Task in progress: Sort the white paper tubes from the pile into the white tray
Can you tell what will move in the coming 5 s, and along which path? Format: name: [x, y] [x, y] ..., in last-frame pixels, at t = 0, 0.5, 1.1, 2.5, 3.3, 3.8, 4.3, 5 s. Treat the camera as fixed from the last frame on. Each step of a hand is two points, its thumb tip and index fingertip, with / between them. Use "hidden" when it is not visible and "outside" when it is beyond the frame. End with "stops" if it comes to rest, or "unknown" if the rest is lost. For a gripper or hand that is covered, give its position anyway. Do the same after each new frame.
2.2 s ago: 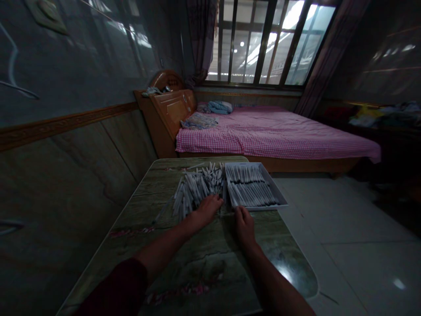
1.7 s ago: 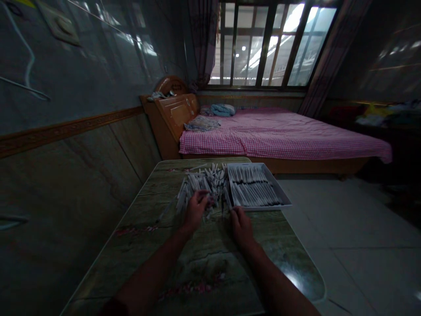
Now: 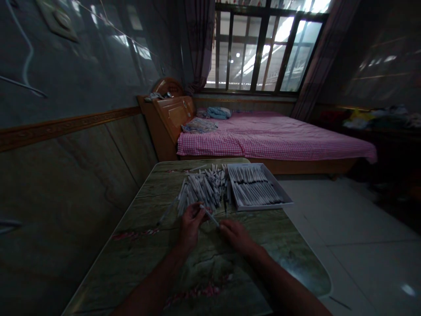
white paper tube: [212, 217] [245, 191] hidden hidden hidden hidden hidden hidden
white paper tube: hidden hidden hidden [207, 212] [186, 207] stops
left hand: [206, 209]/[201, 204] [208, 212]/[205, 205] [203, 209]/[203, 206] [200, 210]/[195, 201] [188, 204]/[190, 206] [189, 203]/[186, 204] [183, 203]/[182, 204] [184, 204]/[182, 204]
right hand: [219, 226]/[219, 238] [247, 195]/[247, 200] [249, 195]/[251, 197] [213, 216]/[214, 222] [207, 224]/[210, 222] [222, 223]/[220, 222] [224, 228]/[225, 232] [225, 236]/[223, 238]

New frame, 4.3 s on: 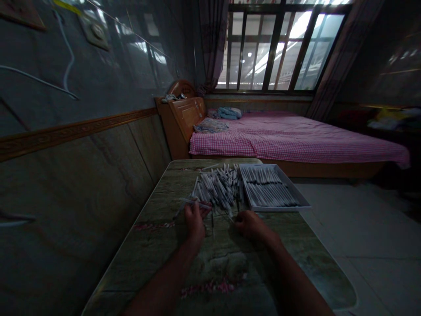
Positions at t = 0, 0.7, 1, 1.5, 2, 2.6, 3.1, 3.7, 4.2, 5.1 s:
white paper tube: [199, 205] [199, 205] [205, 204] [211, 208] [209, 203] [211, 204] [213, 206] [214, 206] stops
left hand: [197, 200]/[196, 201] [198, 201]/[197, 201] [210, 201]/[208, 203] [215, 204]/[214, 207] [208, 201]/[207, 202] [212, 202]/[210, 204] [215, 204]/[212, 204] [215, 205]/[212, 204] [217, 205]/[213, 205] [218, 208]/[214, 207]
right hand: [237, 227]/[238, 231] [238, 235]/[237, 237] [235, 221]/[234, 222] [227, 209]/[229, 213] [223, 212]/[221, 212] [227, 210]/[225, 210] [230, 207]/[228, 206] [231, 208]/[228, 207] [231, 210]/[226, 208] [230, 209]/[228, 215]

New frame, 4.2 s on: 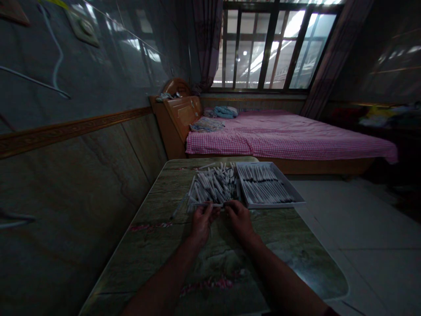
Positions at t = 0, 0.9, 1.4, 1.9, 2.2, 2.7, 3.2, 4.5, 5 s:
right hand: [228, 208]/[223, 206] [227, 207]/[225, 212] [227, 208]/[224, 211] [227, 207]/[225, 214] [227, 207]/[226, 215] [227, 207]/[226, 216] [224, 210]/[223, 216] [230, 206]/[232, 205] [229, 206]/[231, 208]

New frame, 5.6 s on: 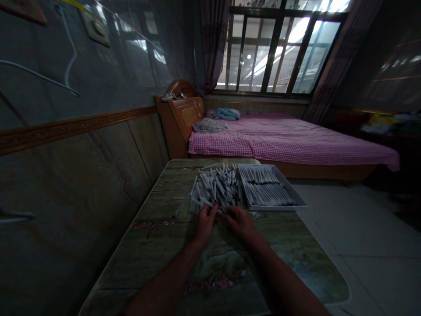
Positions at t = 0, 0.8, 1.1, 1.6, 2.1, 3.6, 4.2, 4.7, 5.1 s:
white paper tube: [212, 206] [198, 203] [195, 204] [194, 205] [194, 206] [205, 203] [206, 203] [207, 203] [210, 204]
left hand: [218, 205]/[216, 206] [211, 201]/[208, 204] [205, 200]/[205, 203] [200, 199]/[202, 202] [198, 199]/[201, 202] [214, 201]/[210, 203] stops
right hand: [225, 216]/[223, 215] [227, 215]/[227, 215] [233, 211]/[231, 212] [233, 215]/[225, 211] [234, 214]/[227, 211] [223, 212]/[221, 211] [227, 210]/[225, 211] [228, 211]/[227, 212] [227, 207]/[227, 209]

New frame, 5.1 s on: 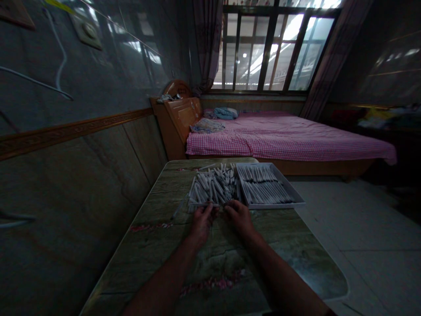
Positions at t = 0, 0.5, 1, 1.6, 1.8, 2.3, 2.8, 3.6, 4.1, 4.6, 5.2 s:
left hand: [214, 203]/[211, 204] [216, 204]/[212, 203] [217, 205]/[213, 205] [219, 208]/[215, 207] [218, 207]/[214, 207] [219, 209]/[216, 209] [222, 210]/[218, 209] [221, 210]/[217, 210] [219, 209]/[216, 209] [222, 210]/[217, 209] [222, 211]/[218, 208]
right hand: [225, 207]/[225, 208] [224, 210]/[223, 208] [225, 210]/[223, 208] [226, 208]/[224, 215] [227, 207]/[223, 213] [226, 208]/[224, 213] [226, 209]/[225, 217] [226, 211]/[223, 217] [225, 209]/[223, 216] [225, 210]/[223, 219] [226, 205]/[229, 215]

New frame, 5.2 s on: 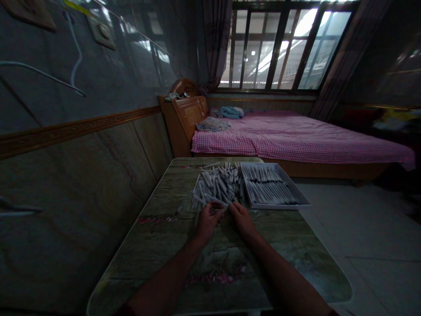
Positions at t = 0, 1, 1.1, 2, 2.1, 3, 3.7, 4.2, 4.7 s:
white paper tube: [218, 202] [228, 195] [228, 194] [227, 196] [227, 196] [218, 198] [213, 204] stops
left hand: [225, 209]/[221, 206] [206, 212]/[209, 200] [203, 214]/[206, 202] [203, 214]/[211, 206] [203, 212]/[212, 207] [196, 194]/[195, 195] [194, 193]/[194, 195] [201, 197]/[199, 197] [203, 197]/[201, 194]
right hand: [229, 203]/[232, 213] [234, 197]/[232, 203] [233, 197]/[231, 203] [232, 199]/[231, 205] [232, 199]/[231, 204] [228, 204]/[228, 209] [225, 209]/[225, 213] [225, 213]/[222, 213] [221, 214]/[228, 223]

